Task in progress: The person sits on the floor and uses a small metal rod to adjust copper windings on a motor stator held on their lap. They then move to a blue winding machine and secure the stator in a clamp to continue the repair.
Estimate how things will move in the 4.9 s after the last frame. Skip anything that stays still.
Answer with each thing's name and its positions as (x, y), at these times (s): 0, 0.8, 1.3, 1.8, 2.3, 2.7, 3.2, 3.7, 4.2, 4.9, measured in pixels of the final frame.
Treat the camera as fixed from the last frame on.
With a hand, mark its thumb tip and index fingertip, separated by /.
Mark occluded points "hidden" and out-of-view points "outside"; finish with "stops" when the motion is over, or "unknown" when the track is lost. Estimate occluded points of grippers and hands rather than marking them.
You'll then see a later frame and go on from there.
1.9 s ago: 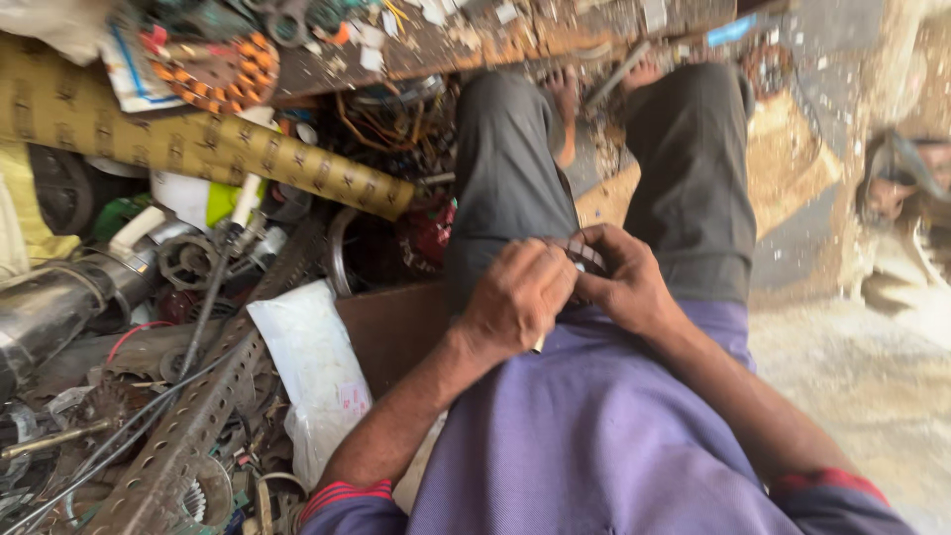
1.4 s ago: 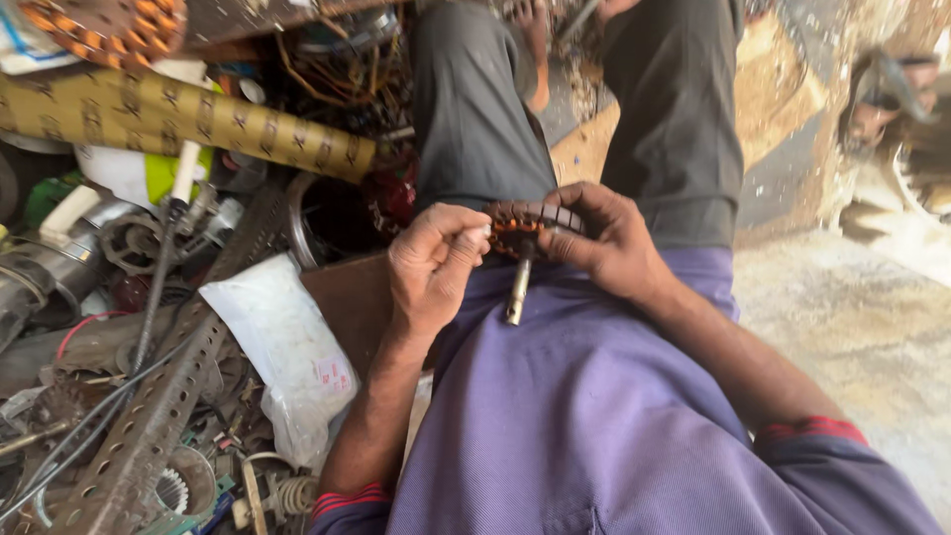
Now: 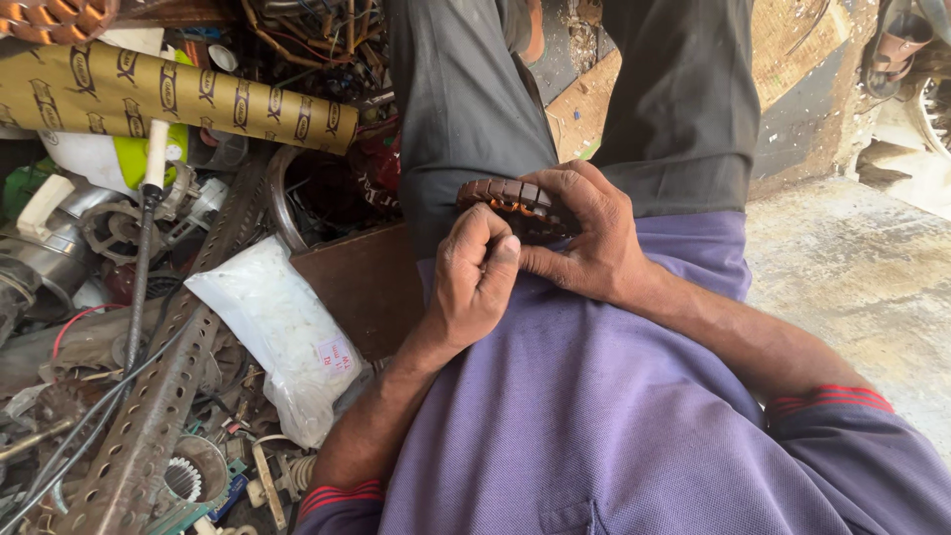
copper-wound motor stator with shaft: (517, 213) (526, 205) (522, 208) (520, 209) (517, 209) (517, 204) (513, 208) (522, 221) (520, 202) (530, 197)
left hand: (512, 236)/(508, 245) (519, 227)/(522, 210) (516, 223)/(522, 211) (517, 228)/(519, 211) (532, 219)/(526, 210) (518, 213)/(510, 169) (510, 213)/(498, 182) (514, 224)/(510, 214) (502, 242)/(496, 234) (474, 188)/(480, 182)
right hand: (505, 259)/(528, 180) (539, 218)/(530, 182) (527, 220)/(532, 195) (525, 221)/(533, 196) (527, 220)/(528, 194) (527, 220)/(530, 190) (530, 221)/(526, 194) (527, 246)/(524, 209) (535, 219)/(536, 179) (557, 220)/(567, 169)

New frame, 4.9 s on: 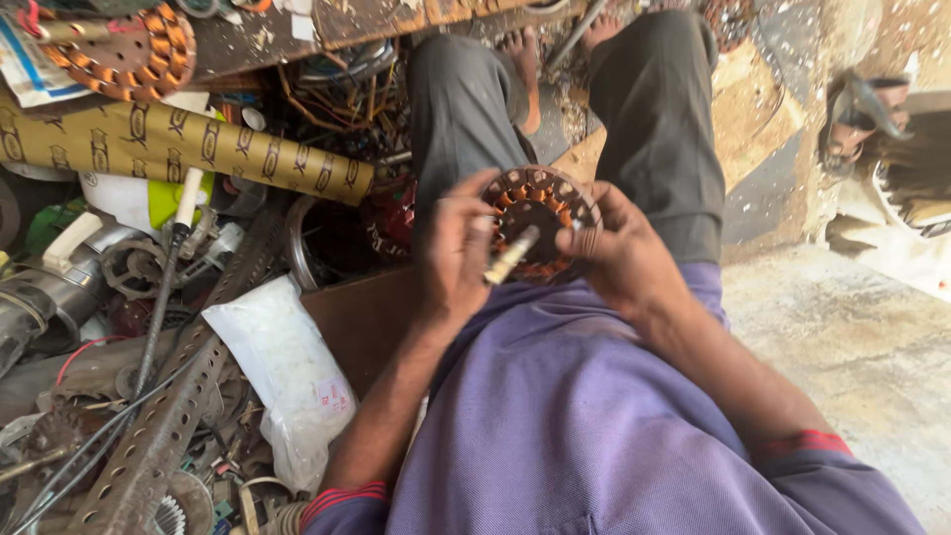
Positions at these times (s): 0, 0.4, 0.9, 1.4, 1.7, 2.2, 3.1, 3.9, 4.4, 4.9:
copper-wound motor stator with shaft: (536, 224) (518, 268) (521, 236) (523, 241) (522, 243) (522, 235) (523, 237) (526, 235) (521, 225) (506, 230)
left hand: (488, 215)/(493, 210) (507, 226)/(520, 221) (512, 247)/(510, 242) (505, 257)/(514, 256) (500, 252)/(505, 246) (512, 249)/(517, 237) (528, 260)/(522, 249) (523, 256)/(514, 260) (531, 243)/(525, 232) (506, 240)/(497, 206)
right hand: (560, 245)/(569, 202) (532, 276)/(534, 237) (537, 254)/(523, 223) (532, 255)/(530, 236) (534, 256)/(532, 237) (528, 254)/(526, 235) (525, 259)/(521, 235) (526, 255)/(518, 230) (531, 246)/(522, 215) (530, 245)/(524, 222)

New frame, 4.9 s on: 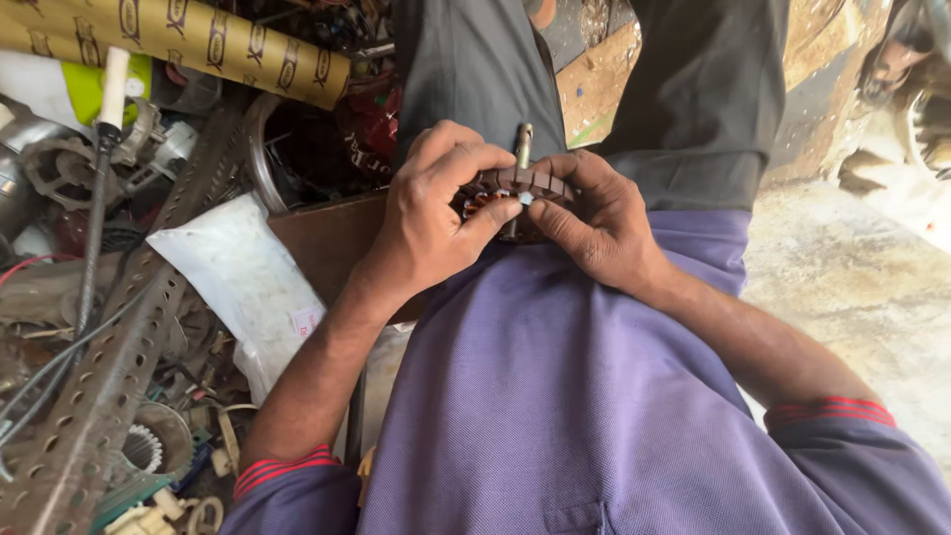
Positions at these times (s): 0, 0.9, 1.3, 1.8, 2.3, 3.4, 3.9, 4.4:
copper-wound motor stator with shaft: (516, 192) (523, 198) (522, 202) (513, 269) (507, 260) (514, 254) (517, 213) (516, 209)
left hand: (515, 204)/(508, 163) (519, 221)/(532, 200) (521, 211)/(514, 164) (521, 289)/(493, 264) (511, 313)/(483, 263) (499, 228)/(500, 221) (513, 236)/(522, 213) outside
right hand: (541, 210)/(535, 181) (545, 217)/(535, 181) (538, 223)/(539, 182) (527, 295)/(520, 235) (529, 298)/(525, 245) (533, 268)/(518, 238) (530, 228)/(529, 190) (535, 219)/(531, 180)

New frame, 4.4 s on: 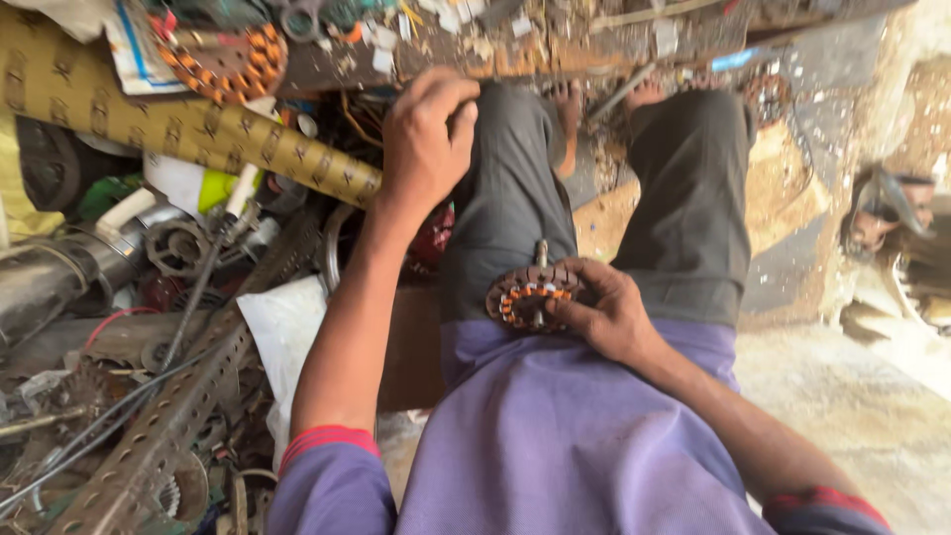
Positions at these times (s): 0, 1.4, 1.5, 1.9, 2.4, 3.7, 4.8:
copper-wound motor stator with shaft: (536, 297) (537, 283) (534, 280) (536, 279) (536, 275) (542, 283) (544, 285)
metal scissors: (312, 12) (494, 339) (503, 340) (521, 346) (535, 336) (481, 227) (500, 245)
left hand: (472, 107)/(473, 89) (516, 330)/(523, 299) (532, 324)/(535, 302) (543, 318)/(544, 305) (546, 318)/(550, 296) (515, 268)/(512, 256) (523, 264)/(516, 262)
right hand: (551, 306)/(550, 275) (548, 291)/(546, 256) (548, 291)/(546, 255) (547, 293)/(547, 257) (548, 293)/(547, 257) (564, 286)/(545, 266) (554, 289)/(544, 268)

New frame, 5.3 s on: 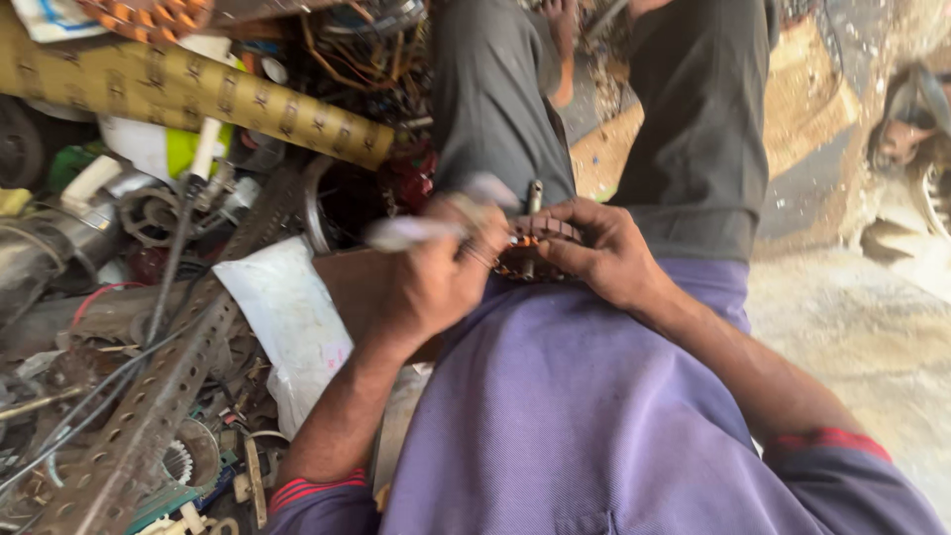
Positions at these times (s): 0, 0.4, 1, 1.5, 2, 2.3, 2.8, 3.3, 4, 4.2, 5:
copper-wound motor stator with shaft: (533, 245) (530, 252) (531, 257) (531, 257) (525, 240) (508, 254) (522, 233) (521, 228) (522, 229) (524, 225) (501, 246)
metal scissors: (464, 226) outside outside stops
left hand: (484, 221)/(486, 215) outside outside outside (472, 158)/(476, 139) (430, 209)/(429, 198) (492, 240)/(500, 225) (497, 242)/(505, 234) (523, 246)/(519, 233) (518, 248)/(519, 226) (473, 231)/(472, 212)
right hand: (546, 247)/(533, 224) (550, 253)/(537, 232) (550, 254)/(536, 231) (548, 260)/(535, 237) (540, 241)/(531, 220) (525, 254)/(516, 235) (533, 240)/(521, 220) (531, 238)/(524, 219) (528, 241)/(527, 222) (529, 239)/(525, 219) (496, 249)/(493, 222)

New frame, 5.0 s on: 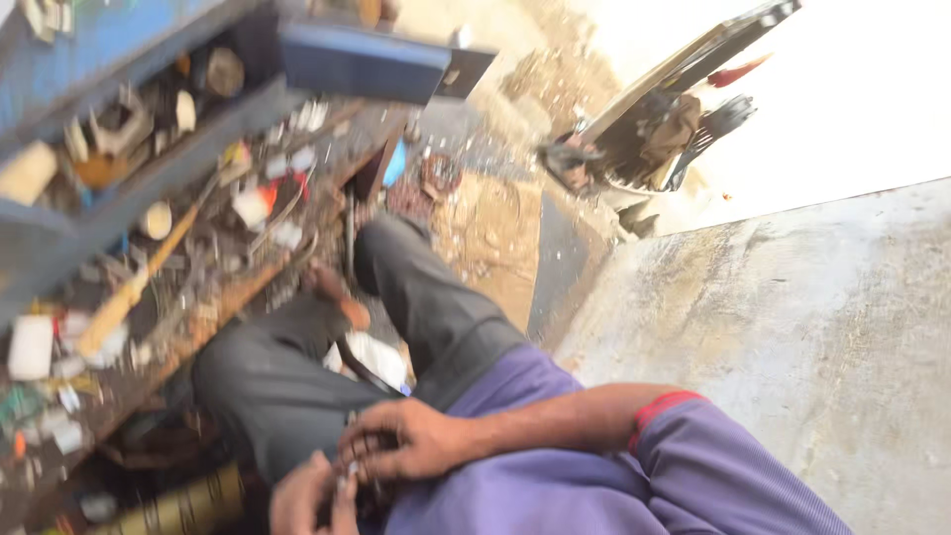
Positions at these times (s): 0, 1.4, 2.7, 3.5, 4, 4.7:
copper-wound motor stator with shaft: (364, 464) (341, 439) (342, 438) (347, 435) (349, 435) (352, 444)
left hand: (344, 464)/(329, 452) (334, 454)/(328, 433) (86, 316)/(61, 316) (48, 348)/(41, 342) (99, 338)/(91, 344) (337, 371)/(339, 367)
right hand: (361, 470)/(344, 451) (365, 444)/(331, 424) (360, 421)/(346, 409) (362, 418)/(351, 407) (362, 417)/(350, 408) (347, 379)/(350, 360)

